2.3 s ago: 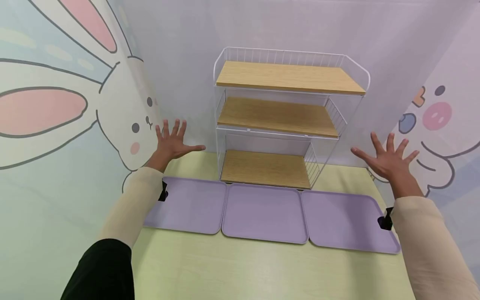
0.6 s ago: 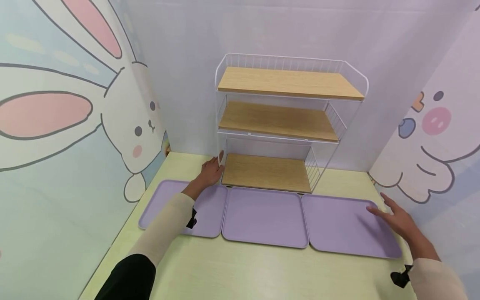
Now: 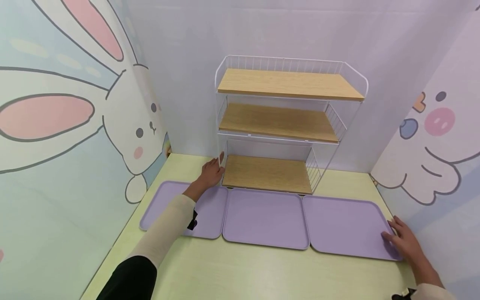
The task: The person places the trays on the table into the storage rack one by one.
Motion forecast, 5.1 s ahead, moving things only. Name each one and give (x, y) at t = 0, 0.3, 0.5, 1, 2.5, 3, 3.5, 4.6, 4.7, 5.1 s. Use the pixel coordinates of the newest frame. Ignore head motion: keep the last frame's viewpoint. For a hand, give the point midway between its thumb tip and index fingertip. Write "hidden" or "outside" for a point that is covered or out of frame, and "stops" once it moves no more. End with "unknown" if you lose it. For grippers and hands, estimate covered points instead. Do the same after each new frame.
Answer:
purple plastic tray: (351, 227) (351, 227) (351, 228) (352, 225) (331, 221) (307, 215) (284, 208) (267, 174) stops
right hand: (393, 229) (396, 232) (398, 232) (403, 226) (371, 223) (346, 219) (321, 212) (297, 175) stops

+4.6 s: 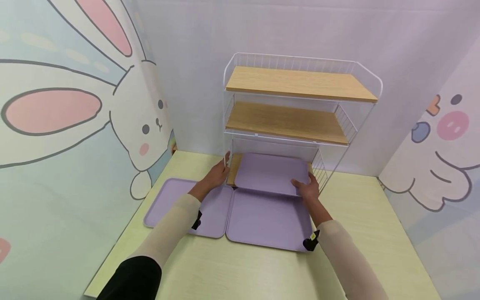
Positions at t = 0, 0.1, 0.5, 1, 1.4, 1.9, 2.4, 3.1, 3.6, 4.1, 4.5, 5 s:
purple plastic tray: (269, 220) (269, 220) (269, 220) (269, 220) (269, 220) (269, 220) (273, 222) (274, 224) (279, 226) (280, 228) (281, 222) (285, 196)
right hand: (303, 177) (303, 176) (303, 176) (303, 178) (303, 178) (312, 197) (312, 227) (320, 231) (314, 231) (316, 231) (318, 225) (327, 200)

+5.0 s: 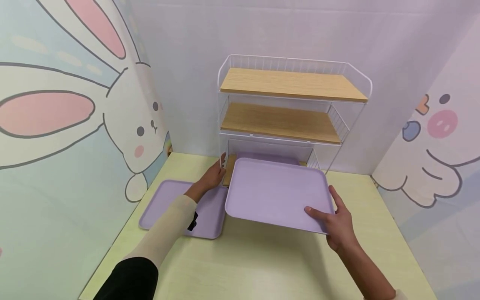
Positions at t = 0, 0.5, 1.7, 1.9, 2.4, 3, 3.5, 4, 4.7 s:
purple plastic tray: (279, 194) (279, 172) (280, 128) (280, 123) (280, 119) stops
right hand: (322, 199) (324, 176) (311, 142) (313, 135) (317, 131) (306, 162) (265, 203) (239, 217) (220, 218)

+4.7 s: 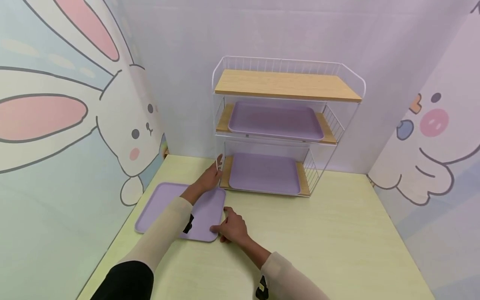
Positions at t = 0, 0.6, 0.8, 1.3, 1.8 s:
purple plastic tray: (181, 212) (196, 216) (207, 219) (225, 225) (241, 227)
right hand: (216, 220) (236, 229) (247, 231) (265, 228) (281, 230)

